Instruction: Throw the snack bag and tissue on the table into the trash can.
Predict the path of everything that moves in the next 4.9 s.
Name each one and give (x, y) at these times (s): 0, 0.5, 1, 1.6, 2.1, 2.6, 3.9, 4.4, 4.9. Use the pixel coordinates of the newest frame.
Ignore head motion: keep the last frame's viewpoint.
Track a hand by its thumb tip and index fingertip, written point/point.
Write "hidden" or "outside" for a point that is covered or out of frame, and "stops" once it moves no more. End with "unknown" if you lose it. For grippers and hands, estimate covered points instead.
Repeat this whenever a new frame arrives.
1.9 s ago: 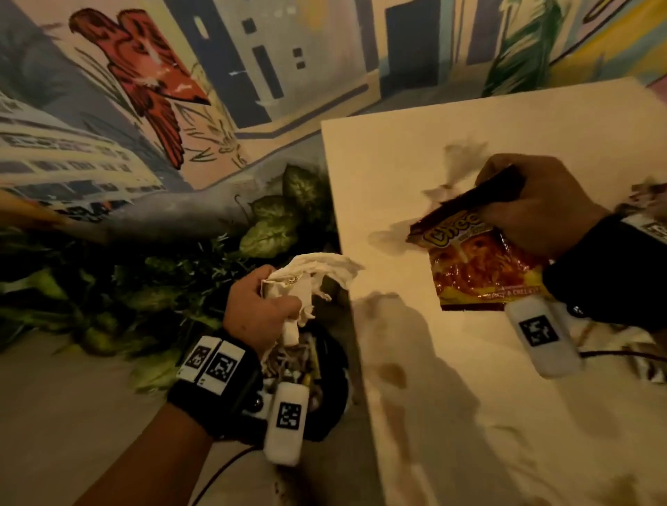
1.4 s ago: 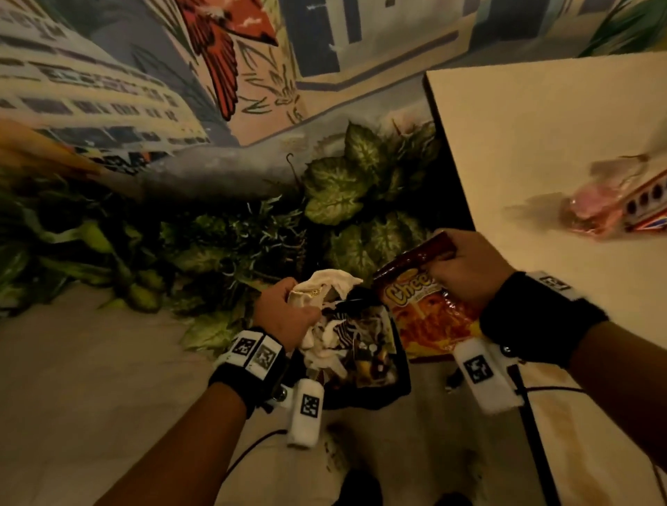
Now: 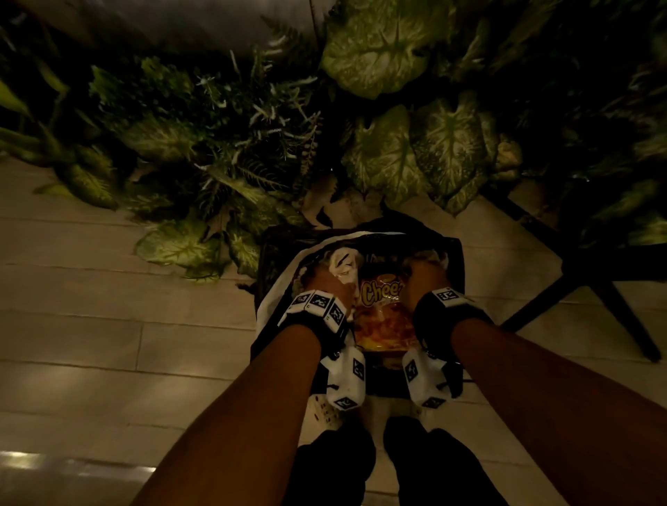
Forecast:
orange Cheezy snack bag: (384, 311) (392, 305) (401, 297) stops
crumpled white tissue wad: (344, 265) (341, 275) (339, 294) stops
left hand: (351, 285)/(326, 265) (352, 307)/(316, 277) (359, 285)/(339, 277) unknown
right hand: (406, 280)/(405, 265) (396, 301)/(427, 246) (458, 441)/(436, 384) unknown

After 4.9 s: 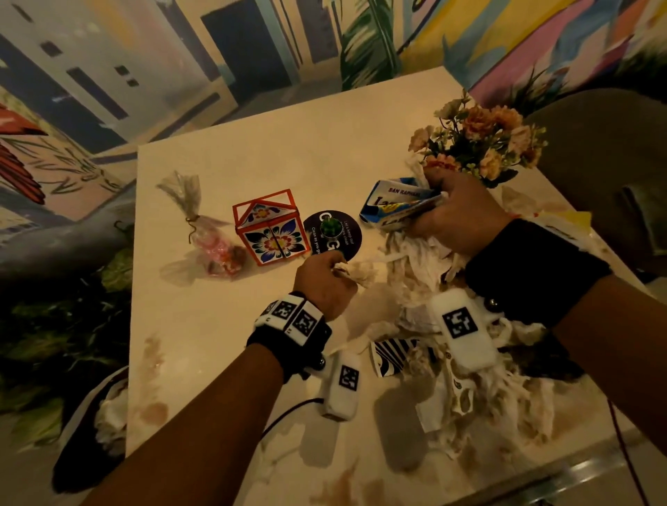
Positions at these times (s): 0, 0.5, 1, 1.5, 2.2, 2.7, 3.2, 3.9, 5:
blue and white carton with tissue: (398, 203) (397, 218) (392, 185) (398, 203) (401, 167) (137, 206) outside (125, 378) (140, 394)
small twisted white tissue: (357, 271) (351, 273) (339, 257) (341, 254) (219, 236) (22, 283) outside (80, 417) (102, 411)
left hand: (351, 284)/(346, 283) (344, 288)/(340, 286) (329, 272)/(324, 270) (326, 268)/(324, 265) (223, 267)/(221, 257) (33, 301)/(16, 284) outside (78, 424)/(82, 422) (127, 423)/(119, 406)
right hand: (405, 227)/(416, 174) (398, 246)/(399, 202) (393, 212)/(392, 180) (407, 221)/(407, 189) (402, 193)/(398, 156) (150, 235)/(115, 210) (6, 333)/outside (123, 396)/(137, 385) (130, 408)/(161, 378)

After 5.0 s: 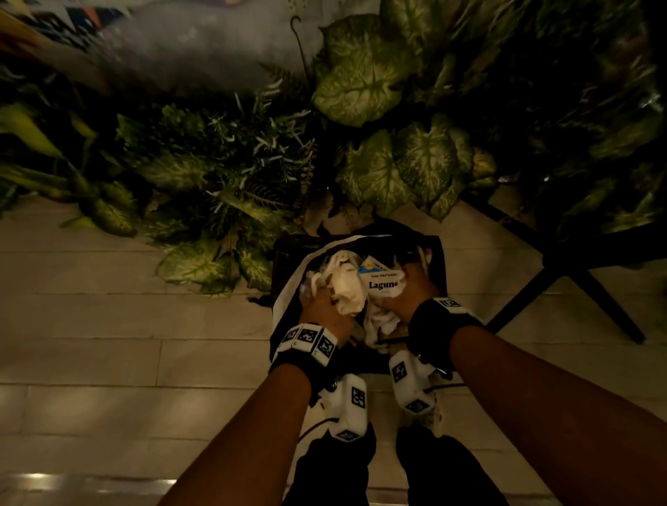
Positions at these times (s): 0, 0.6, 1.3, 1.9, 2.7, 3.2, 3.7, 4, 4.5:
left hand: (354, 310)/(328, 282) (357, 306)/(356, 288) outside outside outside outside unknown
right hand: (371, 295)/(397, 266) (397, 382)/(397, 355) unknown

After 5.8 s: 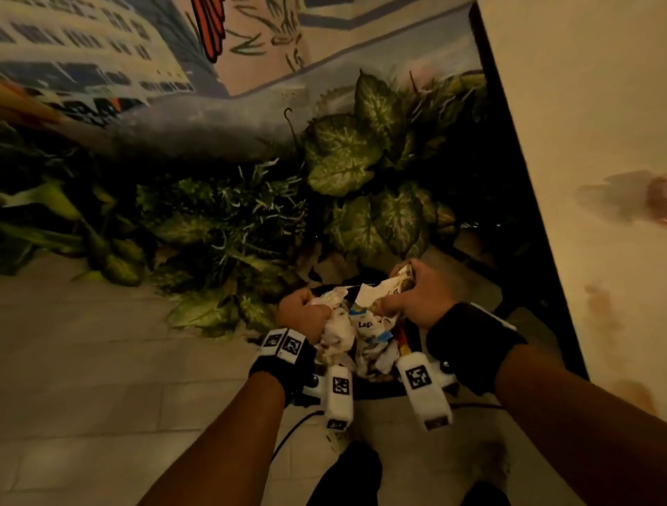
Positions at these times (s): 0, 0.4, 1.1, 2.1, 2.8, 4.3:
bunch of tissue and patterned paper: (384, 290) (373, 325) (367, 349) hidden hidden hidden
left hand: (325, 310)/(317, 309) (337, 337)/(318, 313) (338, 338)/(328, 319) (485, 218)/(521, 205) outside outside
right hand: (378, 311)/(392, 285) (367, 331)/(371, 305) (371, 337)/(362, 303) (544, 422)/(517, 402) outside outside

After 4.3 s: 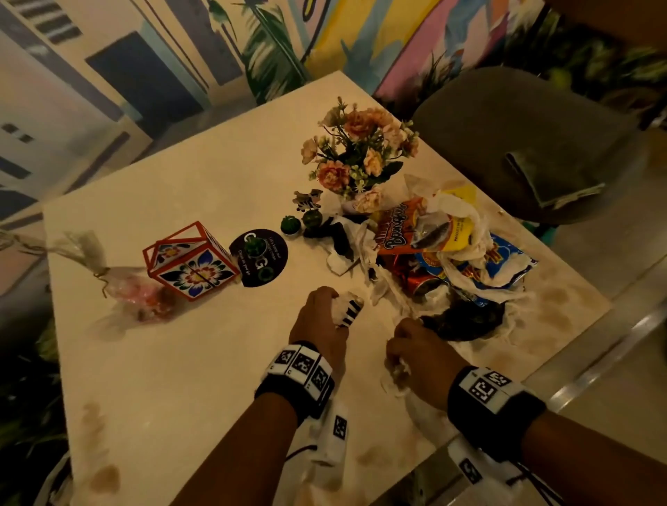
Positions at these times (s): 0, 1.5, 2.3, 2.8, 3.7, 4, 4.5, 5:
zebra-striped paper with tissue: (348, 310) (353, 308) (198, 304) (26, 384) outside outside (77, 482) (117, 463)
shredded white tissue: (401, 370) (414, 281) (224, 295) (112, 356) outside outside outside (90, 487)
left hand: (353, 316)/(340, 300) (340, 312)/(342, 304) (190, 324)/(186, 316) (19, 396)/(6, 395) outside outside outside/(44, 501) (110, 492)/(88, 473)
right hand: (397, 376)/(386, 365) (422, 246)/(417, 242) (249, 247)/(229, 257) (153, 299)/(129, 312) outside outside (61, 496)/(46, 500) (95, 497)/(104, 488)

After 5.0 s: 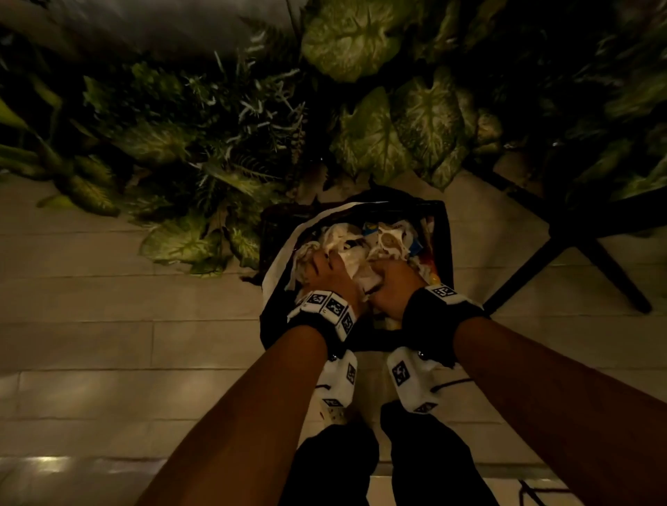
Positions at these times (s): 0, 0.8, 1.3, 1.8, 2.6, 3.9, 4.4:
zebra-striped paper with tissue: (344, 254) (356, 259) hidden hidden hidden hidden hidden
left hand: (360, 288)/(329, 248) (364, 297)/(338, 226) outside outside unknown

